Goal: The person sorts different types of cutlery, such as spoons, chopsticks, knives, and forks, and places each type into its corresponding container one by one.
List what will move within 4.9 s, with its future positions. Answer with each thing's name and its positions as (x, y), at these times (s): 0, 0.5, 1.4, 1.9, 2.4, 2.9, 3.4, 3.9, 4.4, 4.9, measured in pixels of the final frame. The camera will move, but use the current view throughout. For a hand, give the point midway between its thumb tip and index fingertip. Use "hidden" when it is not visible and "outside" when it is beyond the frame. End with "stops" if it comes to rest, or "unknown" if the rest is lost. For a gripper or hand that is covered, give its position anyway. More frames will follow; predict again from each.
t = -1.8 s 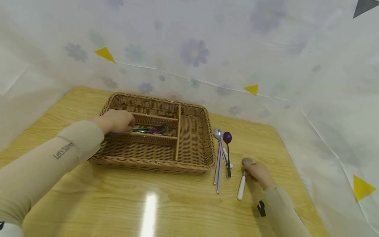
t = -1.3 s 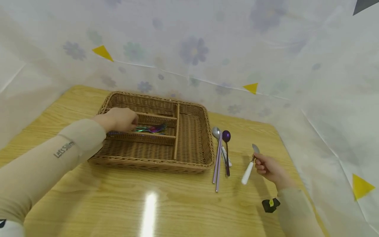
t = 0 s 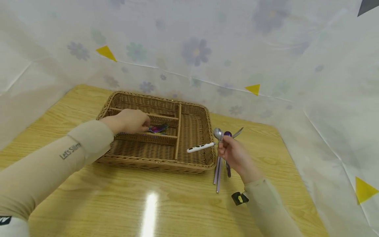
spoon with cow-print handle: (215, 143) (193, 140) (152, 139) (137, 142) (137, 145) (135, 145) stops
dark purple spoon: (229, 168) (229, 168) (229, 168) (229, 168) (229, 168) (221, 148) (233, 151) (240, 147) (217, 140) (188, 131)
left hand: (150, 129) (164, 135) (137, 138) (123, 140) (122, 140) (120, 141) (127, 138) (137, 136) (150, 137) (164, 142)
right hand: (225, 139) (201, 138) (210, 136) (237, 140) (234, 149) (230, 150) (233, 151) (242, 141) (225, 135) (192, 130)

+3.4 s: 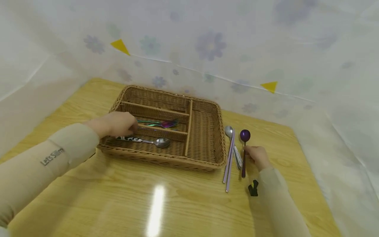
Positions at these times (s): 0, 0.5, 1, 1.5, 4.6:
dark purple spoon: (245, 153) (253, 149) (228, 141) (197, 129) (152, 147)
spoon with white handle: (235, 148) (235, 148) (235, 148) (235, 148) (243, 143)
left hand: (137, 133) (147, 131) (160, 132) (173, 139) (134, 142)
right hand: (244, 151) (254, 142) (237, 135) (203, 127) (244, 147)

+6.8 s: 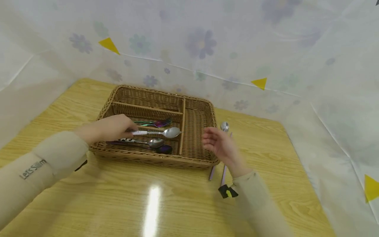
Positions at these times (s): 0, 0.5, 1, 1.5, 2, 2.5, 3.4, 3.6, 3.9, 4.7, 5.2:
spoon with white handle: (152, 133) (135, 141) (135, 143) (132, 146) stops
plain silver spoon: (225, 129) (225, 129) (225, 139) (231, 143) (244, 141) (252, 137) (216, 134) (199, 137) (185, 139) (166, 136) (146, 138)
left hand: (138, 138) (123, 141) (122, 145) (125, 144) (132, 140) (137, 139) (153, 136) (161, 135) (165, 142) (149, 139) (131, 138)
right hand: (208, 130) (235, 146) (228, 148) (235, 151) (242, 144) (251, 134) (219, 131) (203, 135) (183, 139) (184, 140) (222, 138)

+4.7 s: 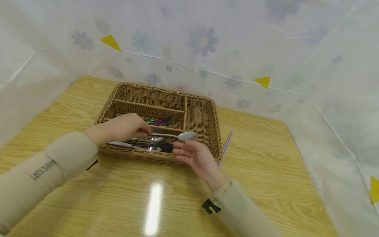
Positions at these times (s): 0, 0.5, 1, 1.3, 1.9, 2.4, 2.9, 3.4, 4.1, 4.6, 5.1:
plain silver spoon: (167, 135) (147, 136) (139, 143) (135, 142) stops
lilac chopstick: (224, 153) (224, 153) (224, 153) (224, 158) (230, 145) (204, 129) (193, 130) (217, 130) (261, 128) (225, 121) (220, 126)
left hand: (150, 137) (132, 136) (128, 138) (132, 137) (131, 137) (128, 137) (136, 134) (176, 137) (208, 137) (192, 133) (195, 135)
right hand: (185, 139) (223, 138) (227, 159) (230, 159) (234, 145) (213, 129) (204, 130) (217, 127) (227, 125) (234, 130) (233, 142)

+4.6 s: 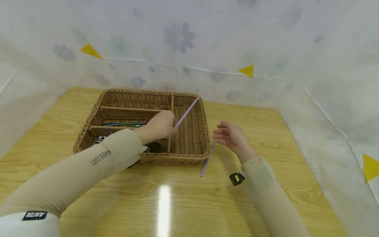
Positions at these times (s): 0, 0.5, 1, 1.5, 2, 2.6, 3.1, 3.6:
lilac chopstick: (185, 115) (186, 121) (184, 126) stops
lilac chopstick: (210, 155) (210, 155) (213, 151) (223, 152) (229, 131) (200, 120) (183, 123) hidden
left hand: (177, 132) (182, 133) (182, 133) (176, 131) (200, 141) (186, 137) (182, 132) unknown
right hand: (220, 124) (222, 137) (222, 143) (227, 142) (237, 123) (230, 119) (232, 122) unknown

